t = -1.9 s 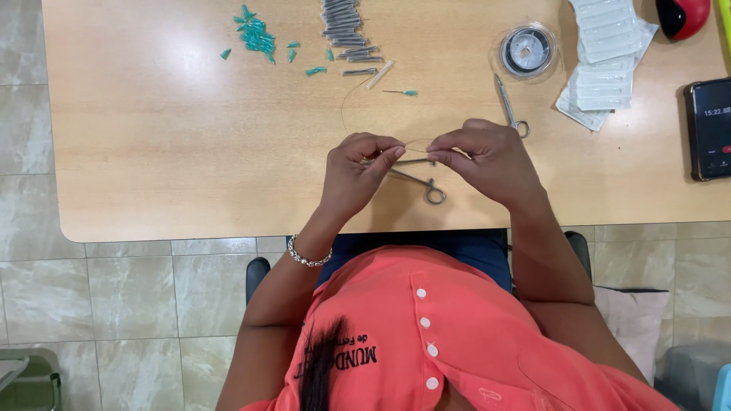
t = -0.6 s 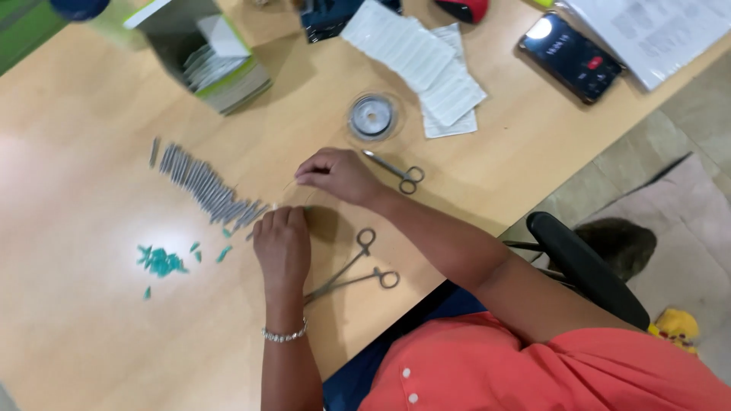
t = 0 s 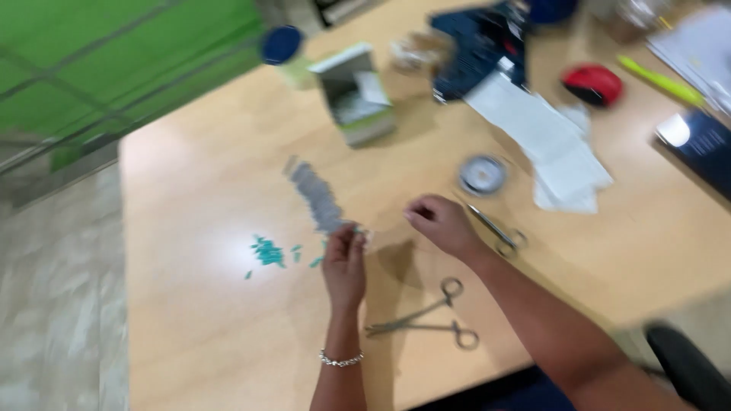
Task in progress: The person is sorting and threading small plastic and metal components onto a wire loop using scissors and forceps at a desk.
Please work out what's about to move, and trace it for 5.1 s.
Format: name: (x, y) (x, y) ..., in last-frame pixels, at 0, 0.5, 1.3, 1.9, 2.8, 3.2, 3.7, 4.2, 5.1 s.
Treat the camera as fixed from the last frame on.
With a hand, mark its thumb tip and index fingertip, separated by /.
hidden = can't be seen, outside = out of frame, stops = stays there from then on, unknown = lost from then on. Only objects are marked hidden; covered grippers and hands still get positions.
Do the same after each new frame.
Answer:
thin wire strand: hidden (412, 257) (395, 262) stops
needle with teal hub: (358, 229) (343, 209) (349, 213) (352, 215) (355, 215) (356, 215) (352, 214) stops
clear plastic needle cap: (367, 242) (367, 227) hidden hidden hidden hidden hidden hidden hidden
left hand: (358, 237)/(353, 224) (342, 213)/(335, 203) (351, 215)/(346, 209) (356, 214)/(352, 212) (359, 215)/(354, 214) (360, 215)/(355, 214) (355, 214)/(351, 213) stops
right hand: (407, 214)/(408, 207) (405, 212)/(407, 207) (390, 222)/(390, 218) (391, 222)/(393, 220) (391, 222)/(392, 222) (389, 223)/(389, 222) (385, 227)/(389, 211) (385, 225)/(389, 224) (384, 225)/(387, 222)

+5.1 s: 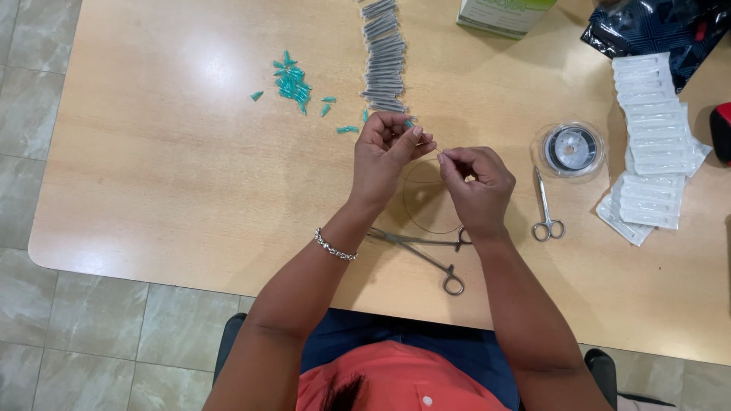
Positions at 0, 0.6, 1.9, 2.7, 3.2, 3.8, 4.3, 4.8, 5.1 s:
thin wire strand: (432, 201) (431, 200) (444, 212) (452, 208) (469, 173) (460, 118) (513, 118) (480, 150) (501, 124)
needle with teal hub: (408, 123) (406, 123) (452, 168) (449, 162) (452, 168) (448, 162) (452, 169) (449, 166) (451, 174)
left hand: (417, 128)/(409, 120) (413, 126)/(406, 117) (456, 175)/(442, 132) (450, 172)/(449, 156) (453, 180)/(450, 163) (451, 174)/(445, 159) (453, 180)/(449, 165) stops
right hand: (443, 154)/(449, 153) (443, 155)/(450, 154) (456, 155)/(456, 155) (461, 152)/(457, 145) (493, 137)/(492, 137) (521, 126)/(538, 123) (476, 141)/(478, 144) (520, 128)/(528, 124) (451, 158)/(470, 136)

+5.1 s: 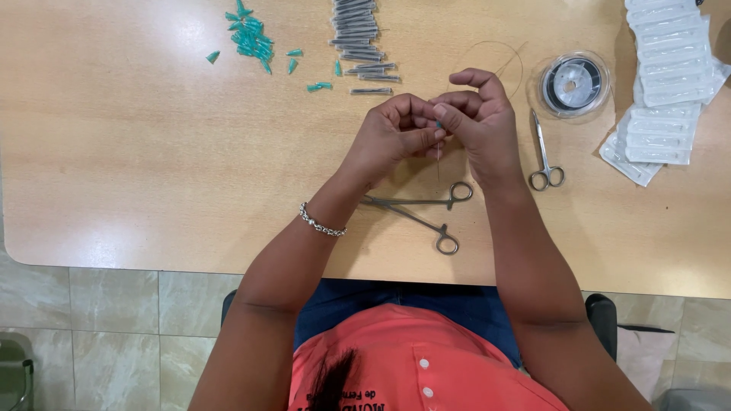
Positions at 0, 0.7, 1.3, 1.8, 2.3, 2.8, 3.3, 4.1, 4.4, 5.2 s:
thin wire strand: (491, 63) (502, 84) (501, 83) (460, 98) (432, 87) (427, 88) (422, 81) (419, 70) stops
needle with teal hub: (439, 127) (439, 120) (439, 120) (418, 113) (401, 84) (390, 77) (367, 56) (370, 62) (376, 64) (375, 67)
steel forceps: (416, 212) (416, 212) (416, 212) (416, 212) (409, 215) (416, 225) (429, 157) (394, 126) stops
left hand: (442, 135)/(437, 119) (440, 135)/(436, 118) (441, 135)/(435, 117) (415, 100)/(413, 100) (390, 81)/(390, 77) (382, 79)/(378, 73) (359, 62)/(357, 60) (363, 63)/(362, 63) (369, 68)/(368, 68) (369, 68)/(366, 69)
right hand: (437, 108)/(457, 80) (465, 88)/(488, 78) (467, 87)/(490, 77) (464, 118)/(482, 89) (446, 247)/(443, 208) (458, 253)/(458, 219) (404, 225)/(407, 196) (386, 193)/(389, 185) (386, 179)/(392, 185) (386, 180)/(399, 185)

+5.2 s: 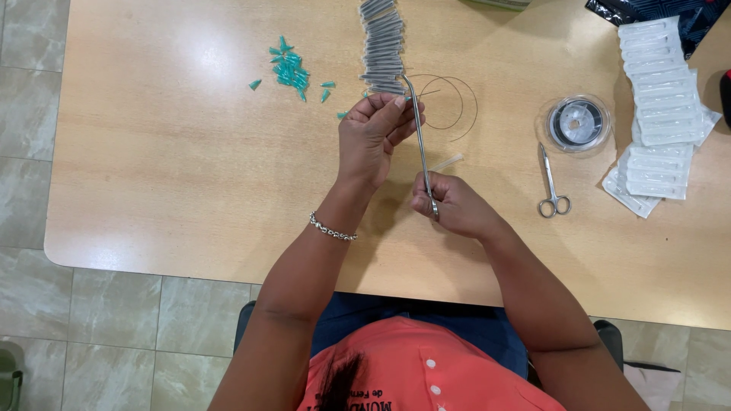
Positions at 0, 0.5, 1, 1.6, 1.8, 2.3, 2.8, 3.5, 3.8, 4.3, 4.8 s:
thin wire strand: (447, 105) (449, 105) (447, 104) (444, 98) (443, 100) (443, 98) (447, 96) (457, 115) (474, 111) (500, 105) (526, 99)
needle with teal hub: (408, 98) (413, 99) (409, 102) (407, 106) (372, 83) (348, 76) (434, 126) (468, 157) (444, 153) (404, 148) (362, 142)
steel forceps: (421, 148) (424, 147) (420, 150) (431, 153) (436, 172) (406, 201) (411, 209) stops
left hand: (403, 99)/(399, 100) (408, 99)/(410, 100) (405, 99)/(409, 105) (406, 101)/(411, 104) (372, 85)/(382, 85) (347, 78)/(357, 74) (420, 121)/(430, 125) (454, 151)/(457, 153) (344, 83)/(347, 84) (202, 71)/(205, 68) (420, 117)/(424, 101)
right hand: (409, 200)/(420, 206) (405, 195)/(419, 205) (403, 199)/(415, 208) (414, 219)/(425, 212) (422, 244)/(431, 200) (446, 233)/(435, 187) (456, 169)/(467, 150) (533, 139)/(532, 142) (709, 127)/(703, 123) outside (489, 128)/(491, 129)

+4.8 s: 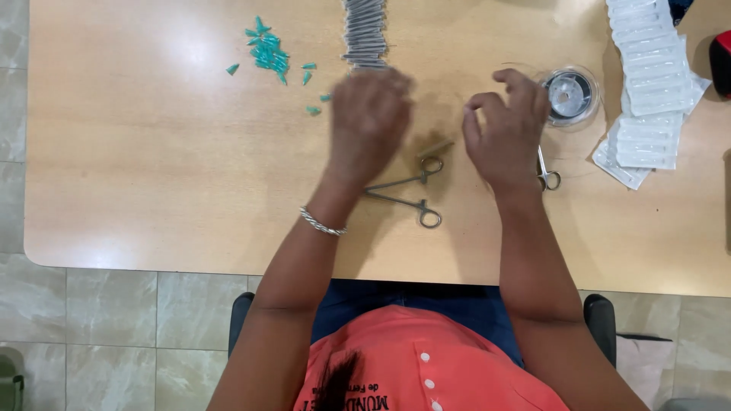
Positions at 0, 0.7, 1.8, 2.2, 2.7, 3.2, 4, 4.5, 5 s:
thin wire strand: (508, 74) hidden (458, 90) (459, 94) stops
left hand: (401, 97)/(403, 81) (428, 127)/(427, 128) (450, 144)/(449, 137) (454, 150)/(452, 142) (448, 147)/(447, 139) stops
right hand: (473, 107)/(474, 108) (444, 126)/(449, 120) (454, 122)/(443, 121) (452, 125)/(451, 124) (448, 127)/(449, 131) (450, 126)/(450, 127) (455, 121)/(449, 123) (458, 118)/(453, 122) (452, 121)/(450, 125)

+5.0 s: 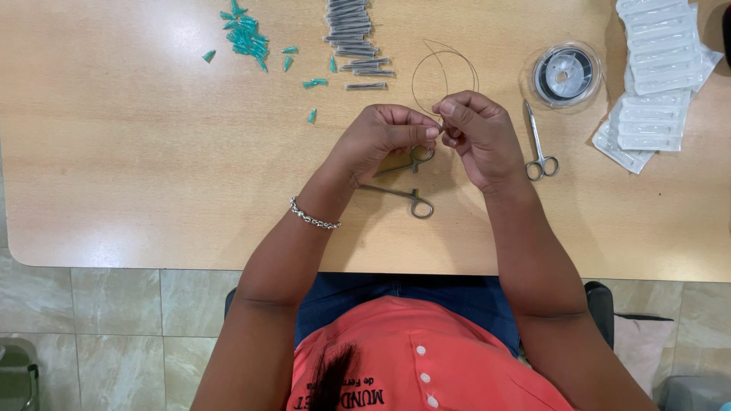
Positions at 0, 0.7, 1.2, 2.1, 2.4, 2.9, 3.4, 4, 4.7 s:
thin wire strand: (444, 78) (445, 78) (446, 74) (444, 75) (442, 80) (441, 87) (434, 84) (432, 77) (427, 79)
steel forceps: (391, 182) (391, 182) (391, 182) (391, 182) (391, 182) (387, 195) (438, 177) (415, 121) (416, 114)
left hand: (438, 135)/(438, 126) (437, 133)/(436, 125) (438, 134)/(436, 125) (431, 129)/(431, 123) (409, 102)/(410, 99) (398, 92)/(400, 89) (386, 79)/(391, 76) (392, 81)/(396, 78) (392, 82)/(396, 77)
right hand: (443, 103)/(441, 108) (446, 103)/(437, 103) (437, 114)/(434, 116) (445, 117)/(440, 105) (424, 219)/(414, 173) (421, 226)/(416, 184) (434, 231)/(453, 192) (474, 178)/(395, 174) (469, 171)/(408, 175)

